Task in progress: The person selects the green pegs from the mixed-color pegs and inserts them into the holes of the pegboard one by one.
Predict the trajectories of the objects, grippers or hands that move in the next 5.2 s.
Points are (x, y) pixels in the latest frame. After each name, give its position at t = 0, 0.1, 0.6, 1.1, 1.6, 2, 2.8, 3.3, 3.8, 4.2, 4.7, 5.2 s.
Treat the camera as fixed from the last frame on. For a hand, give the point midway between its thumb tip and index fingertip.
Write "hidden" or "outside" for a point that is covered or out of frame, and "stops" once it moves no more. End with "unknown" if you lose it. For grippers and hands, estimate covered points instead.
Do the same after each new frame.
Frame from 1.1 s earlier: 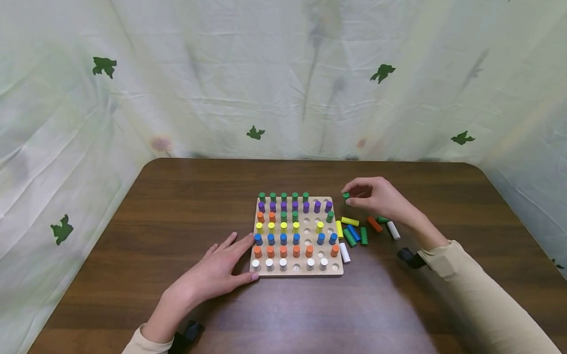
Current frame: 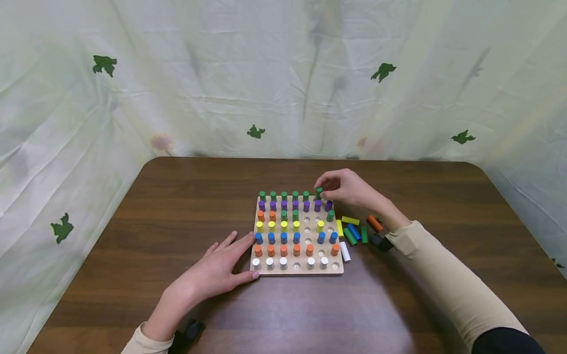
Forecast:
green peg: (386, 218) (386, 218) (386, 218) (386, 218) (386, 218) (385, 219) (371, 207) (355, 201) (342, 195) (335, 193) (327, 195) (328, 195)
right hand: (310, 192) (309, 193) (310, 195) (335, 199) (364, 212) (372, 218) (360, 209) (345, 203) (332, 196) (326, 194) stops

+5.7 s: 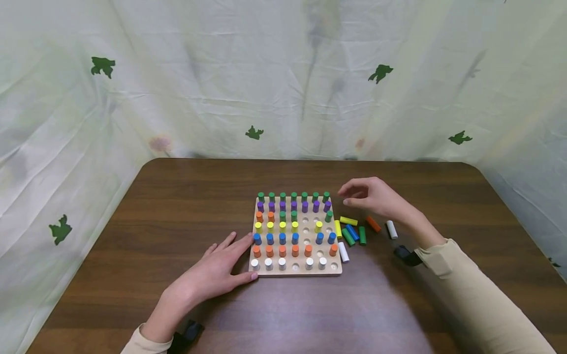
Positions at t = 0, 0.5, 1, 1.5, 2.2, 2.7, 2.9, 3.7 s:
green peg: (362, 235) (362, 235) (362, 235) (362, 234) (362, 227) (352, 214) (347, 209) (323, 208)
right hand: (333, 200) (348, 210) (354, 226) (350, 230) (351, 228) (342, 215) (337, 211) (315, 208)

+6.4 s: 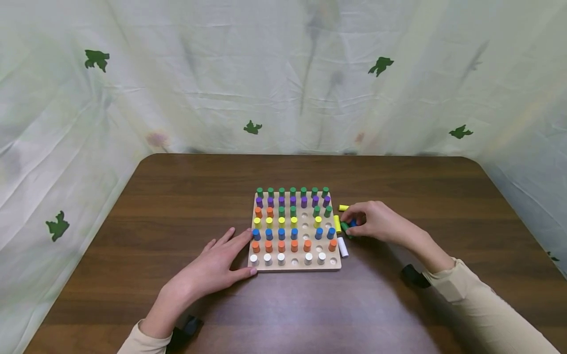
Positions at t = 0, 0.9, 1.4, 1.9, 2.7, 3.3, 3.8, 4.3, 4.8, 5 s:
green peg: (346, 229) (346, 217) (338, 205) (320, 203) (307, 209) stops
right hand: (336, 228) (337, 218) (328, 206) (312, 203) (298, 210) (296, 212) (313, 201) (337, 200) (333, 208) (332, 208)

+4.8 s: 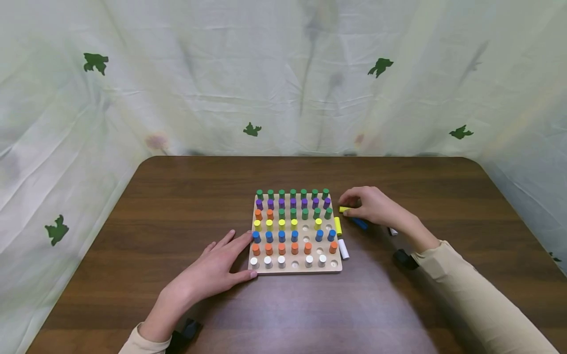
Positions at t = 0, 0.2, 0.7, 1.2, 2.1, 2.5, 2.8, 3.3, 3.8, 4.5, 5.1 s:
yellow peg: (346, 209) (345, 208) (342, 205) (336, 217) (331, 222) stops
yellow peg: (338, 225) (338, 225) (338, 225) (338, 225) (338, 225) (338, 225) (338, 225) (340, 222) (343, 220) (335, 213) (315, 217)
right hand: (333, 209) (332, 209) (332, 208) (326, 217) (322, 223) (323, 222) (329, 220) (328, 223) (332, 221) (325, 213) (306, 217)

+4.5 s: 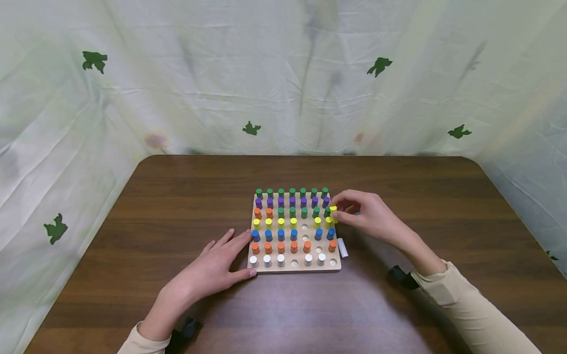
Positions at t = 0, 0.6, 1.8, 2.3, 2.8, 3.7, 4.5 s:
yellow peg: (334, 212) (314, 216) (305, 223) stops
blue peg: (365, 222) (365, 222) (365, 222) (365, 222) (365, 222) (360, 219) (342, 216)
right hand: (324, 212) (305, 216) (307, 221) (334, 231) (348, 222) (347, 218) (331, 218)

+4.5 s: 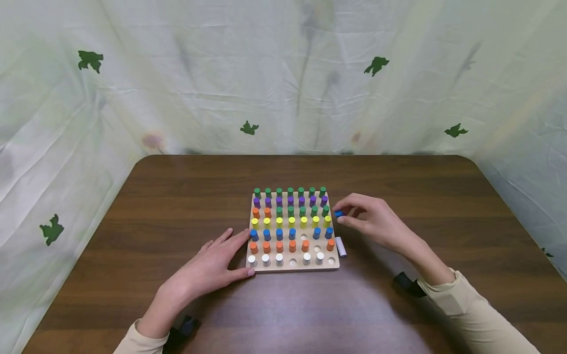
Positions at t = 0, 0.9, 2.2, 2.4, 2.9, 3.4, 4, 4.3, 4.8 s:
blue peg: (339, 214) (309, 226) (305, 233) stops
right hand: (328, 217) (301, 228) (299, 234) (305, 231) (329, 228) (340, 232) (364, 214) (362, 210) (356, 210)

